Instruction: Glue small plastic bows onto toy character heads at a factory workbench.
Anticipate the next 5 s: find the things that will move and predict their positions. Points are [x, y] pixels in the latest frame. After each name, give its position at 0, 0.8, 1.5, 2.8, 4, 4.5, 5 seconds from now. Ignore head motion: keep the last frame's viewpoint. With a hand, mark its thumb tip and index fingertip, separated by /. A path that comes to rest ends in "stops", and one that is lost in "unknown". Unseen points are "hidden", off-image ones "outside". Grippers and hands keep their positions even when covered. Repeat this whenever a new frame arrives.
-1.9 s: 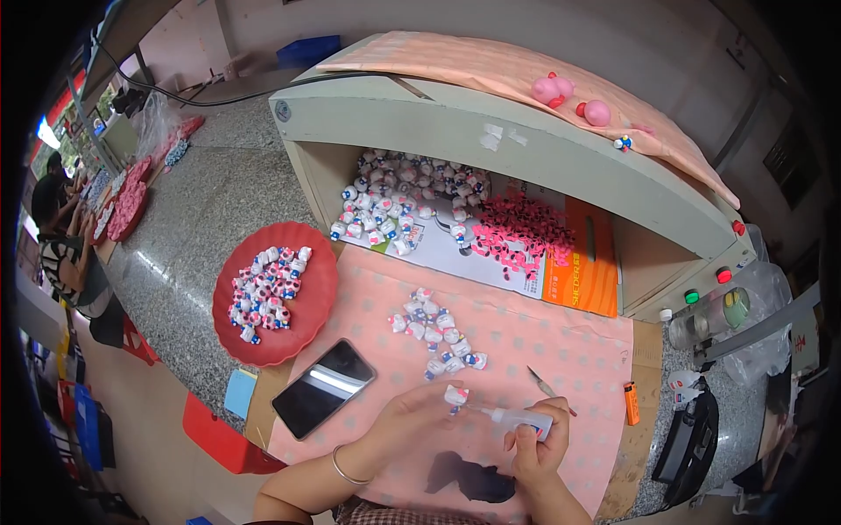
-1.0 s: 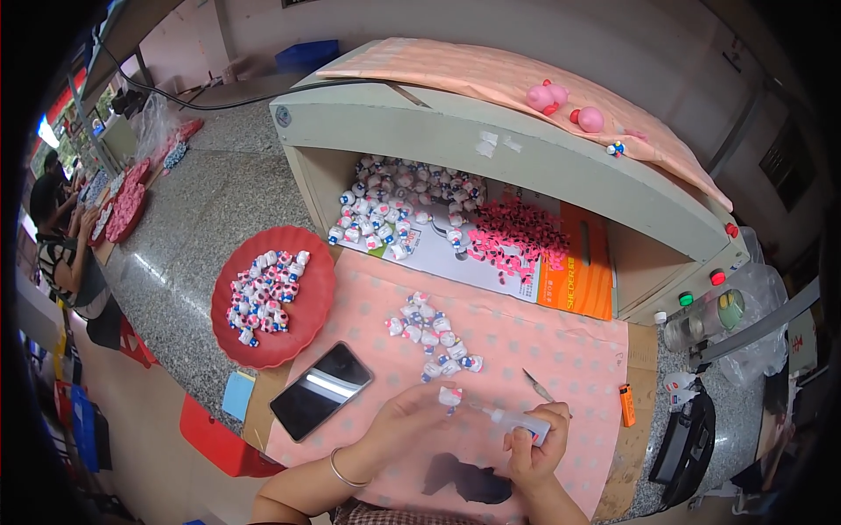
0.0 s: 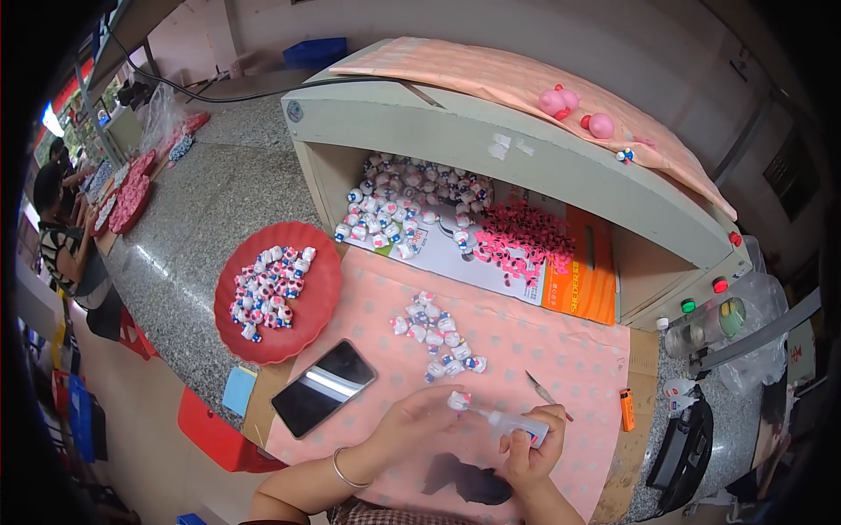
clear glue bottle: [518, 427] [523, 424] [530, 286] [503, 417] [519, 412] [521, 401] [518, 403]
white cat figurine: [459, 402] [455, 398] [453, 397] [462, 410] [404, 359] [295, 303] [295, 303]
white cat figurine: [435, 370] [435, 370] [435, 370] [435, 370] [435, 370] [435, 371] [469, 401]
small pink plastic bow: hidden hidden hidden [471, 412] [407, 356] hidden hidden
left hand: [450, 417]/[458, 390] [449, 414]/[454, 385] [446, 413]/[454, 385] [456, 423]/[466, 398] [387, 362]/[404, 348] [435, 387]/[432, 361] [460, 413]/[472, 388]
right hand: [516, 432]/[526, 420] [522, 428]/[531, 418] [522, 293]/[528, 291] [473, 421]/[481, 416] [495, 410]/[501, 400] [506, 412]/[516, 385] [512, 416]/[527, 389]

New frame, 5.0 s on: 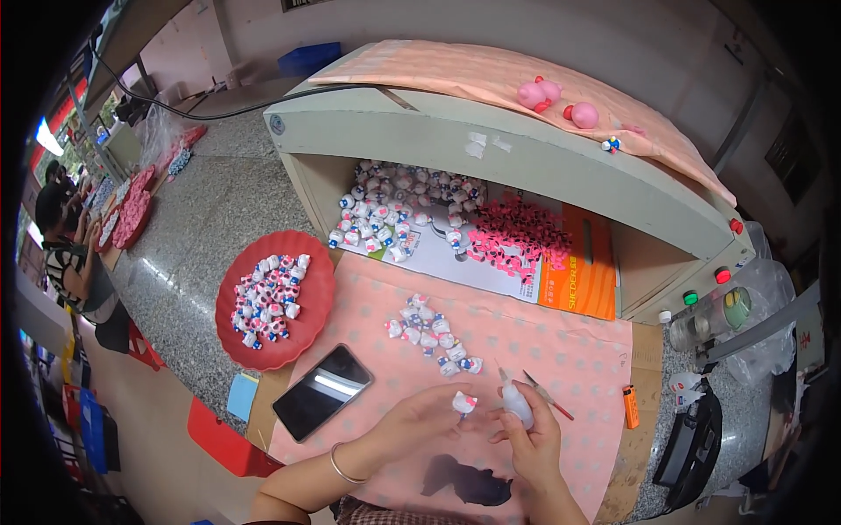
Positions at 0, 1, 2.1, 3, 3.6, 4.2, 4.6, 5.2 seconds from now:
clear glue bottle: [515, 403] [514, 426] [516, 427] [514, 427] [509, 430] [534, 413] [556, 299] [534, 272]
white cat figurine: [464, 403] [449, 398] [448, 397] [451, 400] [449, 399] [448, 399] [448, 399] hidden
left hand: [454, 415]/[466, 390] [443, 412]/[451, 383] stops
right hand: [509, 417]/[524, 389] [511, 430]/[522, 418] [512, 432]/[525, 419] [509, 432]/[521, 420] [505, 434]/[518, 421] [538, 417]/[546, 402] [540, 304]/[543, 301] [533, 287]/[537, 276]

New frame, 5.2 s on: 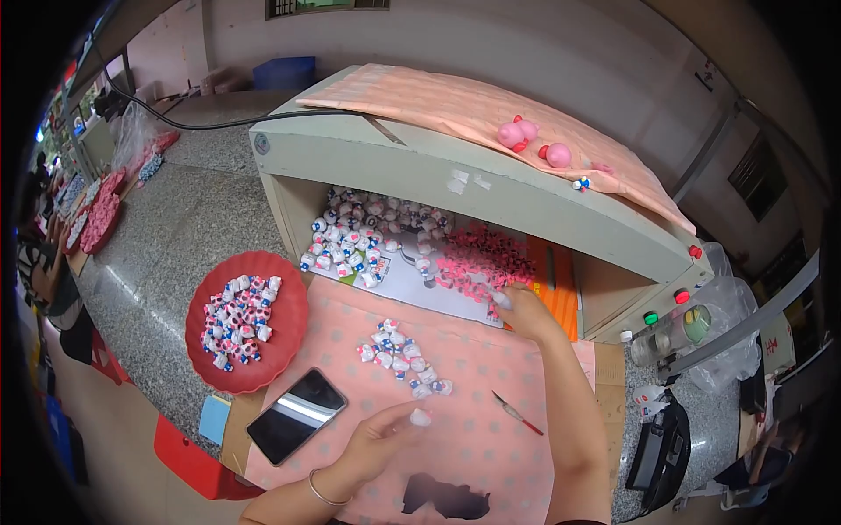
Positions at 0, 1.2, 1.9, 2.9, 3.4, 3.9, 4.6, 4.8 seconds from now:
clear glue bottle: [499, 298] [507, 441] [494, 445] [473, 441] [473, 438] [499, 414] [505, 414] [515, 416]
white cat figurine: hidden [444, 440] [437, 433] [435, 429] [429, 421] [267, 352] stops
white cat figurine: [420, 390] [420, 390] [420, 390] [420, 390] [420, 390] [420, 390] [440, 426] [437, 421]
small pink plastic bow: hidden [471, 431] [450, 438] [441, 433] [434, 424] hidden hidden hidden
right hand: [498, 311]/[502, 302] [477, 439]/[476, 425] [461, 444]/[462, 439] [441, 441]/[447, 430] [446, 438]/[452, 425] [485, 425]/[497, 398] [497, 422]/[508, 399] [516, 422]/[524, 402]

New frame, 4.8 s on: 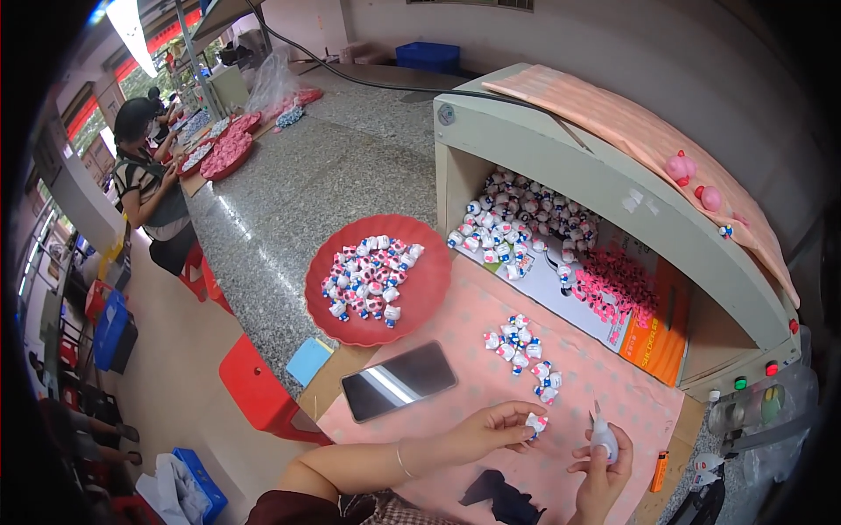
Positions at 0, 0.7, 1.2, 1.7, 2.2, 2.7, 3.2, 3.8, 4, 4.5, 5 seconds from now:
clear glue bottle: [603, 440] [576, 462] [574, 461] [575, 462] [575, 463] [575, 466] [571, 463] [568, 464] [571, 464] [617, 443] [611, 346]
left hand: [530, 432]/[545, 409] [519, 433]/[532, 408] [517, 435]/[532, 410] [516, 436]/[532, 413] [515, 434]/[530, 408] [518, 435]/[532, 409] [522, 438]/[535, 412] [520, 438]/[533, 409] stops
right hand: [603, 446]/[615, 429] [573, 469]/[586, 456] [571, 465]/[582, 457] [571, 466]/[583, 457] [569, 468]/[583, 459] [569, 470]/[581, 460] [567, 467]/[580, 459] [564, 468]/[577, 460] [566, 469]/[579, 460] [607, 449]/[619, 442] [608, 354]/[615, 340]

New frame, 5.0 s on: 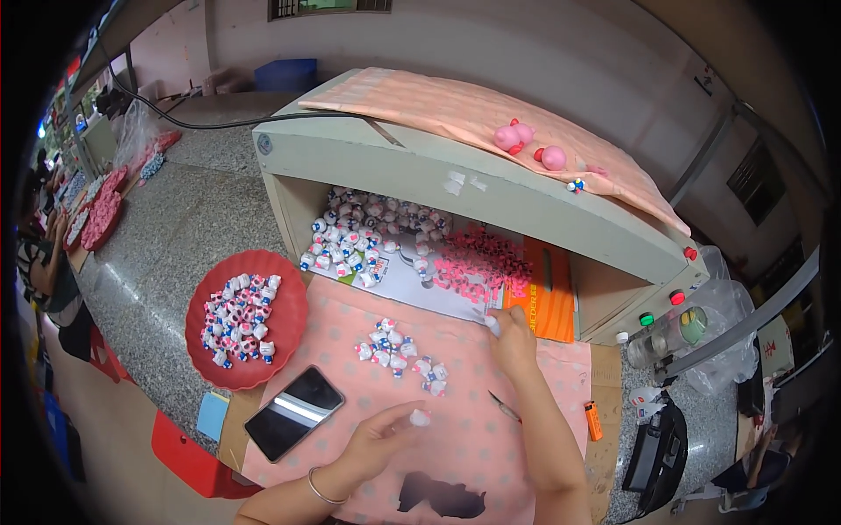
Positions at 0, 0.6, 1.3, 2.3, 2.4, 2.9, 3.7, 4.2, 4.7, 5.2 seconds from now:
clear glue bottle: [493, 323] [514, 434] [472, 437] [465, 440] [471, 435] [480, 426] [477, 441] [490, 435] [488, 442] [483, 440]
white cat figurine: [419, 419] [428, 427] [434, 434] [430, 428] [417, 415] [280, 299] stops
white cat figurine: [364, 350] [364, 350] [364, 350] [364, 350] [364, 350] [366, 352] [430, 421] [426, 419] stops
small pink plastic bow: hidden [480, 422] [441, 435] [435, 432] [421, 415] hidden hidden hidden hidden hidden
left hand: [419, 436]/[421, 405] [424, 443]/[430, 414] [428, 447]/[435, 421] [421, 436]/[432, 421] [401, 417]/[410, 400] [362, 372]/[361, 345] [427, 433]/[437, 411] [418, 429]/[428, 405] unknown
right hand: [493, 331]/[495, 316] [486, 427]/[488, 423] [443, 442]/[449, 438] [437, 441]/[443, 430] [447, 435]/[452, 425] [463, 433]/[471, 413] [460, 447]/[473, 418] [487, 451]/[496, 434] [486, 447]/[494, 435] [480, 446]/[490, 435]

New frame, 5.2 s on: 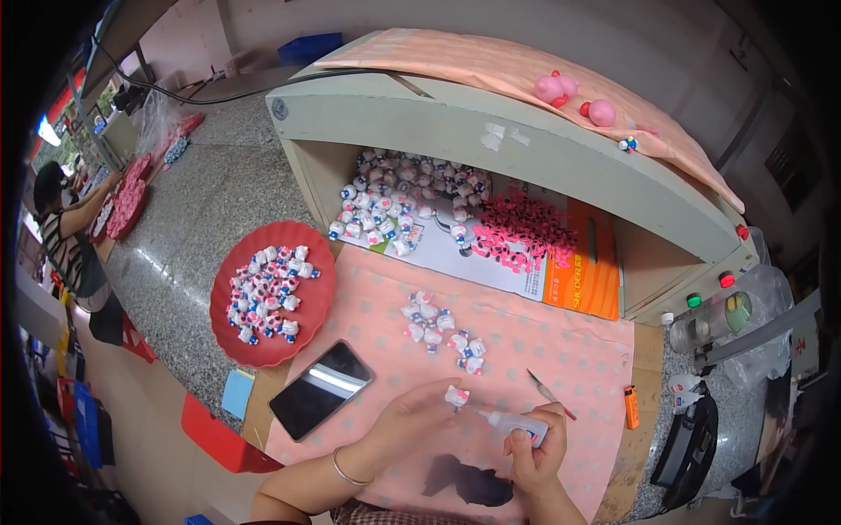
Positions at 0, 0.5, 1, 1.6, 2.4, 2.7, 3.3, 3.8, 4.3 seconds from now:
clear glue bottle: [518, 425] [520, 425] [518, 428] [519, 427] [516, 429] [524, 425] [559, 298] [528, 297] [550, 400]
right hand: [514, 431]/[526, 420] [515, 432]/[528, 420] [513, 434]/[526, 421] [515, 433]/[526, 421] [511, 434]/[524, 422] [521, 429]/[532, 418] [549, 300]/[552, 294] [536, 307]/[534, 289] [519, 398]/[520, 394]

